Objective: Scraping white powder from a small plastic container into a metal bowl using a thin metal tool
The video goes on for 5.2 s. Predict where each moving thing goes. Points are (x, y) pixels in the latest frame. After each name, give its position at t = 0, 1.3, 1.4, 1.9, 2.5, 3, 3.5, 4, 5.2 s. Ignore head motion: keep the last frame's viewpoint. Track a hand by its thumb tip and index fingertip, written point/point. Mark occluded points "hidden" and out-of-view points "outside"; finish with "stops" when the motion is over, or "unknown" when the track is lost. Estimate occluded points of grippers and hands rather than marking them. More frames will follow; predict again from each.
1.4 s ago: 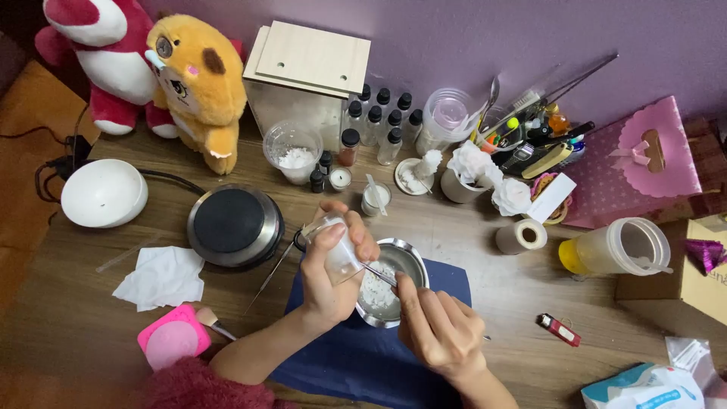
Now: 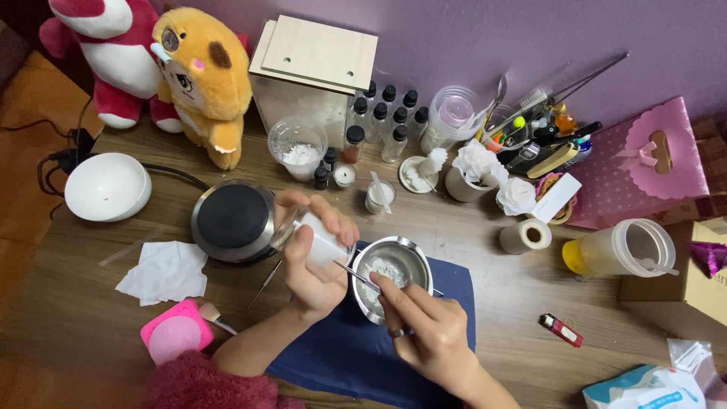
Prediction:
small clear jar with white contents: (311, 243) (307, 265) (307, 265) (316, 264) (326, 262) (337, 247) (332, 251) (333, 242) (338, 256)
thin metal scraping tool: (367, 282) (365, 300) (365, 300) (370, 292) (372, 284) (374, 282) (368, 292) (372, 279) (385, 283)
left hand: (308, 228)/(306, 208) (314, 261)/(304, 235) (318, 261)/(304, 234) (335, 260)/(309, 235) (342, 254)/(312, 232) (349, 258)/(340, 224) (342, 258)/(338, 234) (346, 243)/(347, 221) (337, 249)/(348, 235)
right hand: (393, 296)/(376, 277) (388, 310)/(381, 293) (387, 311)/(381, 292) (383, 304)/(382, 284) (382, 293)/(382, 273) (385, 292)/(370, 309) (380, 297)/(370, 318) (383, 286)/(367, 302) (403, 282)/(388, 276)

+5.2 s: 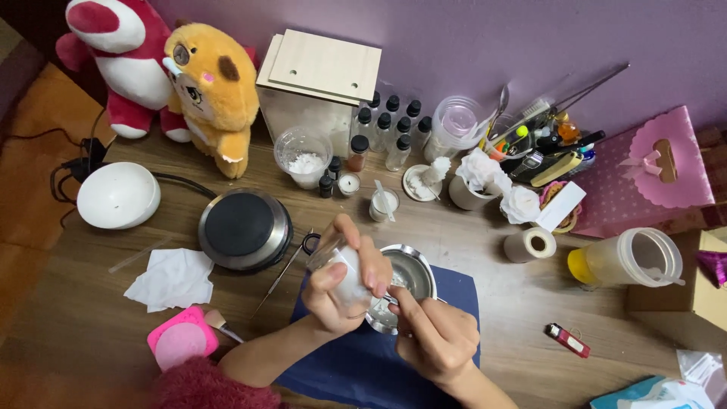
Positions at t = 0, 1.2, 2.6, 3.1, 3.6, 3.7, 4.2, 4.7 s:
small clear jar with white contents: (344, 273) (354, 279) (353, 265) (358, 238) (360, 232) (361, 233) (350, 219) (388, 286)
thin metal scraping tool: (391, 299) (387, 308) (390, 299) (388, 264) (388, 259) (388, 261) (415, 264) (467, 282)
left hand: (343, 266)/(354, 251) (367, 267)/(375, 260) (366, 257)/(376, 255) (368, 220)/(375, 223) (367, 211)/(378, 212) (367, 211)/(378, 211) (346, 194)/(360, 196) (434, 290)/(426, 258)
right hand: (409, 298)/(394, 292) (419, 311)/(397, 297) (401, 302)/(396, 291) (399, 268)/(393, 259) (401, 262)/(392, 258) (398, 262)/(391, 257) (425, 268)/(423, 264) (493, 283)/(484, 285)

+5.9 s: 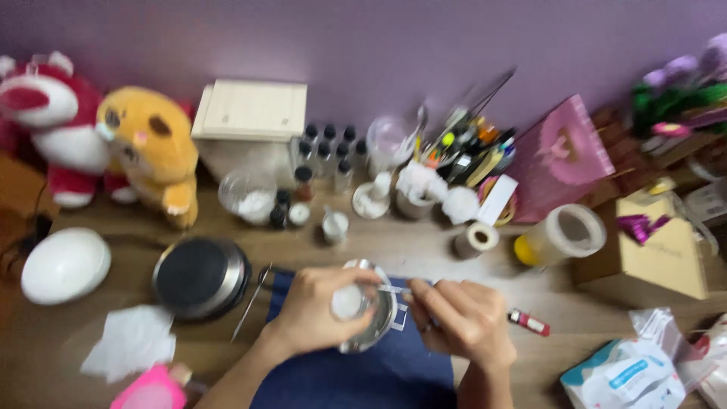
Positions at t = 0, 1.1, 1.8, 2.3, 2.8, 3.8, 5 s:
small clear jar with white contents: (350, 301) (306, 266) (301, 283) (284, 294) (276, 299) (268, 302) (264, 309)
thin metal scraping tool: (399, 291) (384, 287) (345, 292) (337, 302) (334, 305) (328, 324) (331, 332)
left hand: (370, 307)/(379, 282) (306, 237)/(327, 240) (281, 262)/(295, 258) (263, 276)/(284, 266) (262, 285)/(276, 274) (249, 288)/(268, 275) (258, 300)/(264, 284)
right hand: (414, 296)/(414, 288) (414, 292)/(391, 277) (368, 297)/(351, 281) (362, 310)/(345, 293) (356, 313)/(341, 295) (354, 328)/(333, 312) (370, 337)/(329, 320)

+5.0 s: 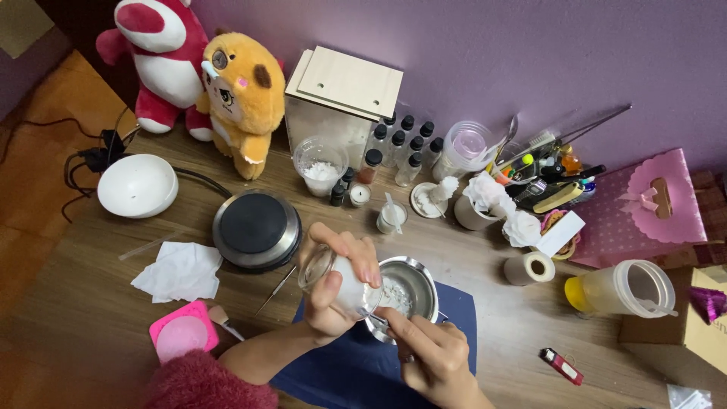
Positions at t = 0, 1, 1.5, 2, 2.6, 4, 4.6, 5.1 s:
small clear jar with white contents: (341, 283) (350, 286) (348, 285) (354, 288) (358, 277) (345, 259) (392, 261) (398, 273)
thin metal scraping tool: (379, 320) (372, 311) (366, 309) (366, 314) (375, 312) (386, 296) (453, 276) (452, 282)
left hand: (339, 273)/(343, 258) (354, 281)/(344, 262) (349, 282)/(340, 258) (354, 286)/(349, 263) (356, 270)/(366, 255) (328, 245)/(338, 232) (429, 273)/(428, 264) (436, 278)/(435, 277)
right hand: (415, 337)/(382, 309) (385, 319)/(373, 306) (374, 315)/(358, 316) (381, 322)/(359, 331) (383, 323)/(372, 338) (388, 314)/(378, 323) (476, 287)/(464, 280) (477, 289)/(461, 286)

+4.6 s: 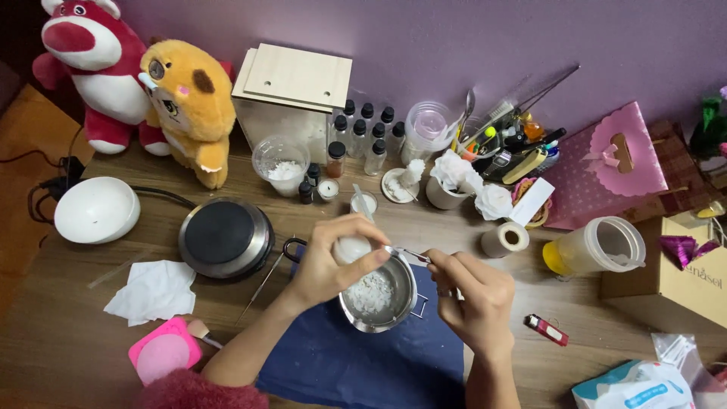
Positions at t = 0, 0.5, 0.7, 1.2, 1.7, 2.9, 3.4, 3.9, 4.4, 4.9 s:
small clear jar with white contents: (352, 249) (357, 260) (363, 268) (361, 268) (362, 258) (316, 270) (305, 284) (306, 284) (307, 287) (308, 281)
thin metal scraping tool: (417, 256) (415, 262) (421, 264) (416, 272) (425, 270) (350, 301) (349, 318) (348, 319) (348, 316) (344, 307)
left hand: (389, 256)/(389, 247) (395, 260)/(395, 259) (401, 269)/(400, 268) (399, 268)/(397, 266) (393, 258)/(399, 262) (304, 246)/(314, 242) (300, 267)/(308, 263) (298, 265)/(309, 264) (302, 270)/(313, 268) (292, 274)/(300, 263)
right hand: (439, 263)/(429, 259) (440, 266)/(425, 264) (445, 268)/(433, 269) (440, 277)/(426, 274) (451, 279)/(434, 275) (374, 319)/(352, 296) (368, 331)/(345, 313) (367, 333)/(344, 312) (362, 328)/(343, 308) (352, 318)/(337, 328)

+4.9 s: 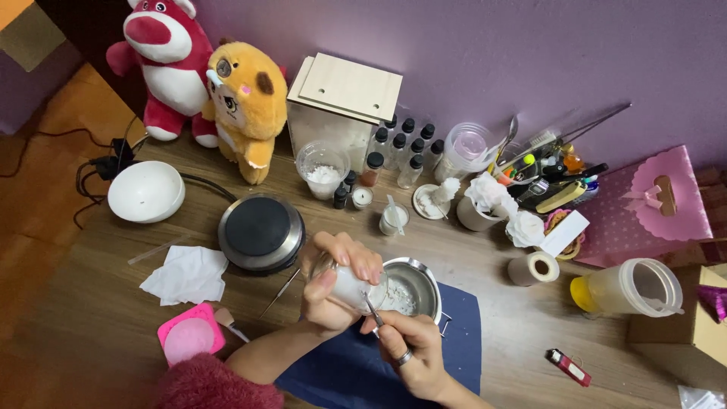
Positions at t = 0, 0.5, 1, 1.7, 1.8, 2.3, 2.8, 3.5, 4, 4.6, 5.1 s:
small clear jar with white contents: (350, 284) (351, 289) (352, 286) (357, 281) (358, 280) (360, 256) (383, 272) (382, 274) (379, 274) (390, 274) (388, 265)
thin metal scraping tool: (375, 315) (373, 315) (370, 315) (374, 309) (376, 306) (423, 287) (437, 277) (435, 277) (445, 281) (456, 286) (456, 285)
left hand: (336, 275)/(343, 265) (336, 279)/(344, 272) (329, 275)/(341, 266) (337, 263)/(348, 258) (337, 267)/(347, 259) (361, 224)/(368, 230) (427, 276)/(418, 272) (423, 268)/(423, 264) (413, 267)/(419, 266) (417, 276)/(419, 280) (427, 272)/(420, 271)
right hand: (384, 327)/(366, 334) (382, 333)/(369, 343) (376, 333)/(362, 343) (378, 326)/(364, 335) (380, 321)/(365, 331) (428, 302)/(413, 293) (475, 307)/(445, 271) (469, 296)/(444, 277) (477, 299)/(458, 279) (480, 304)/(467, 285) (479, 302)/(465, 277)

